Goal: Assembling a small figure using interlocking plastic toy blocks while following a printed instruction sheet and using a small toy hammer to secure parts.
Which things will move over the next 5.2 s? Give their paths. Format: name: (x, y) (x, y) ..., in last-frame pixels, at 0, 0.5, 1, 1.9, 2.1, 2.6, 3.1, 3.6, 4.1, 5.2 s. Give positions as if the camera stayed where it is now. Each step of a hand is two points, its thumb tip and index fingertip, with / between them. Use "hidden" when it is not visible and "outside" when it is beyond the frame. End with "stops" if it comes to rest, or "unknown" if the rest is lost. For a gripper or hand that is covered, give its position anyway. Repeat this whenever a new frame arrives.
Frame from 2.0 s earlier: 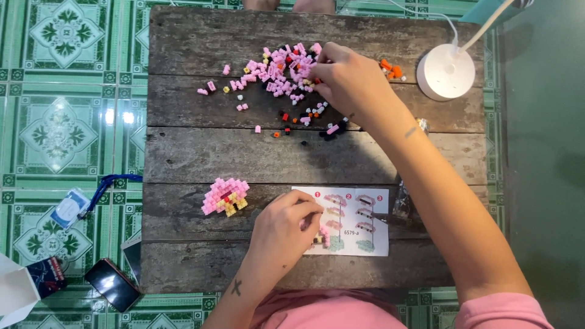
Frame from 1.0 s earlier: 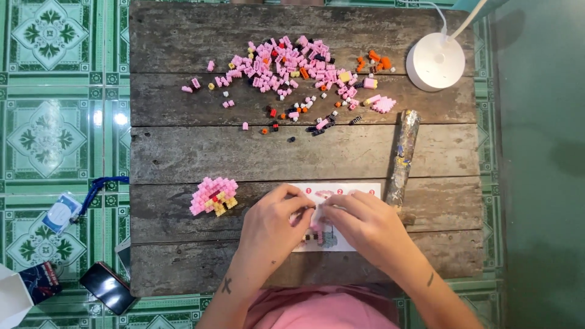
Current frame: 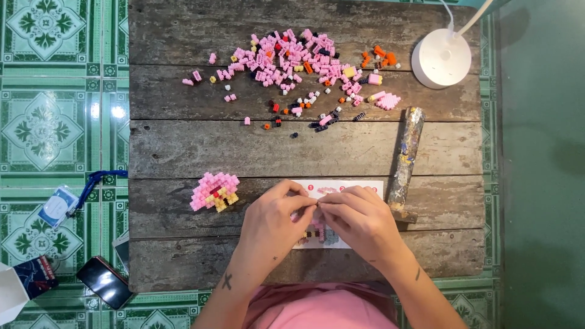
small red and black block piece: hidden hidden hidden hidden hidden (301, 171) (289, 147) stops
left hand: (311, 207)/(315, 205) (312, 206)/(316, 205) (309, 208)/(313, 206) (303, 205)/(312, 199) (301, 195)/(294, 182) (300, 182)/(298, 175) (290, 172)/(292, 157) (306, 208)/(312, 207) stops
right hand: (322, 208)/(327, 211) (322, 207)/(326, 210) (319, 212)/(327, 215) (294, 138)/(304, 135) (298, 173)/(298, 172) (344, 65)/(340, 67) (344, 83)/(347, 72) (363, 206)/(362, 201) (327, 213)/(327, 213) (323, 209)/(324, 213)

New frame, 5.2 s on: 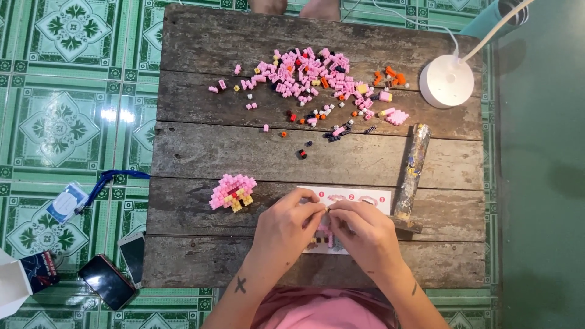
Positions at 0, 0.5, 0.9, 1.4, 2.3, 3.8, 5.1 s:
left hand: (320, 211)/(323, 209) (321, 213)/(319, 211) (325, 213)/(325, 207) (239, 105)/(241, 98) (334, 226)/(336, 230) (334, 232)/(336, 238) (337, 242)/(332, 215)
right hand: (333, 214)/(334, 217) (325, 219)/(328, 211) (321, 87)/(314, 85) (323, 94)/(325, 88) (369, 243)/(365, 236) (353, 235)/(352, 235) (364, 246)/(361, 241)

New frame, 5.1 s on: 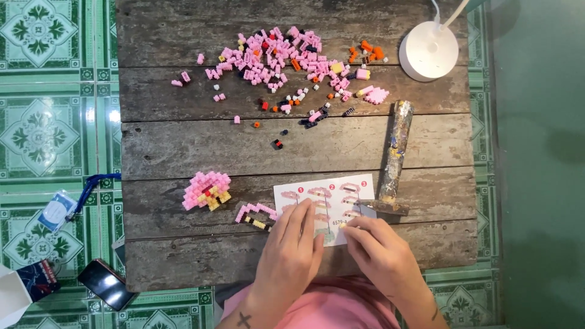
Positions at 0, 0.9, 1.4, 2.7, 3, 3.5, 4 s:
left hand: (321, 232)/(313, 206) (312, 227)/(310, 205) (305, 232)/(309, 205) (311, 232)/(313, 206) stops
right hand: (350, 234)/(346, 230) (324, 218)/(321, 218) (323, 221)/(315, 216) (254, 38)/(260, 43) (261, 43)/(265, 48) (354, 204)/(356, 197) (338, 224)/(340, 223)

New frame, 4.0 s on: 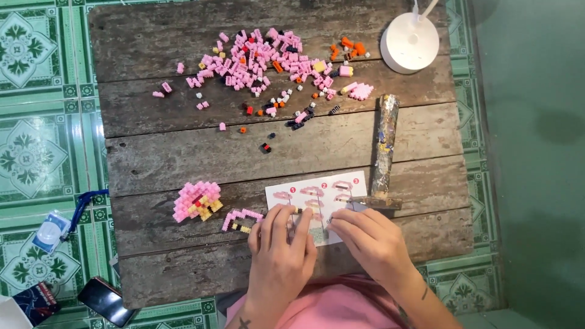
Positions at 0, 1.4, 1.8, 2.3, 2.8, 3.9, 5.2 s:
left hand: (307, 236)/(310, 213) (302, 237)/(309, 212) (313, 241)/(321, 213) (311, 243)/(322, 212) (311, 241)/(321, 214) (312, 238)/(320, 214) (312, 186)/(311, 182)
right hand: (333, 225)/(334, 224) (322, 217)/(323, 220) (310, 127)/(311, 126) (223, 49)/(243, 55) (234, 58)/(228, 63) (236, 68)/(241, 66) (317, 177)/(320, 176)

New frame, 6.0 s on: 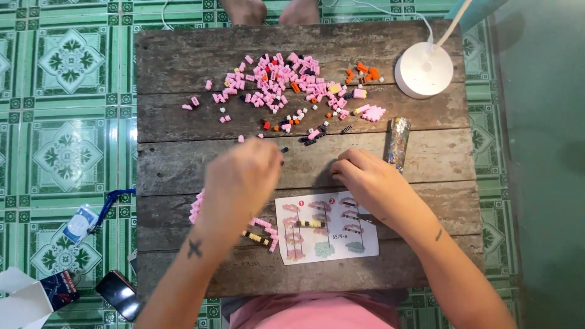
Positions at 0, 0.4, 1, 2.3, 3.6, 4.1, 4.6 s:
short yellow and black block strip: (310, 224) (320, 225) (322, 227) (319, 224) stops
left hand: (275, 161)/(273, 160) (322, 244)/(326, 231) (321, 252)/(320, 227) (320, 254)/(322, 230) (325, 257)/(333, 230) (322, 256)/(327, 229) (321, 250)/(326, 230)
right hand: (338, 172)/(338, 170) (340, 174)/(338, 165) (343, 246)/(346, 240) (336, 234)/(333, 231) (345, 186)/(339, 178) (348, 240)/(349, 239) (347, 245)/(346, 241)

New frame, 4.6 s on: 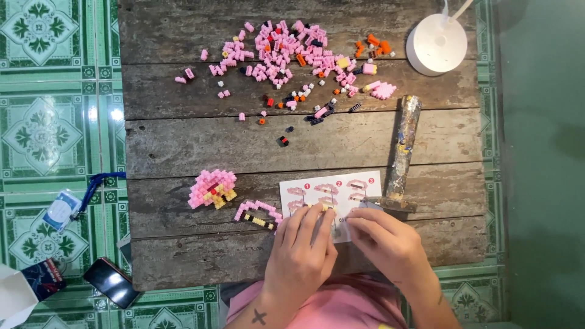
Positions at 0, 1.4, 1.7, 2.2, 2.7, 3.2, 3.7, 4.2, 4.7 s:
pink arch-shaped block layer with yellow and black bar: (258, 215) (258, 215) (258, 215) (258, 215) (258, 215) (259, 222) (228, 221) (206, 190) (209, 188)
short yellow and black block strip: (323, 207) (323, 206) (324, 206) (325, 206) (319, 209) (334, 217) (334, 217) hidden hidden
left hand: (326, 233)/(332, 213) (325, 238)/(331, 212) (327, 235)/(331, 213) (328, 236)/(332, 212) (309, 245)/(323, 233) (245, 238)/(241, 231) (218, 243)/(213, 239) (193, 216)/(193, 215) (203, 204)/(194, 188)
right hand: (352, 228)/(351, 223) (343, 217)/(341, 217) (344, 215)/(345, 218) (344, 214)/(344, 216) (343, 219)/(341, 217) (271, 241)/(271, 224) (256, 222)/(241, 215) (229, 186)/(223, 188) (232, 187)/(225, 188)

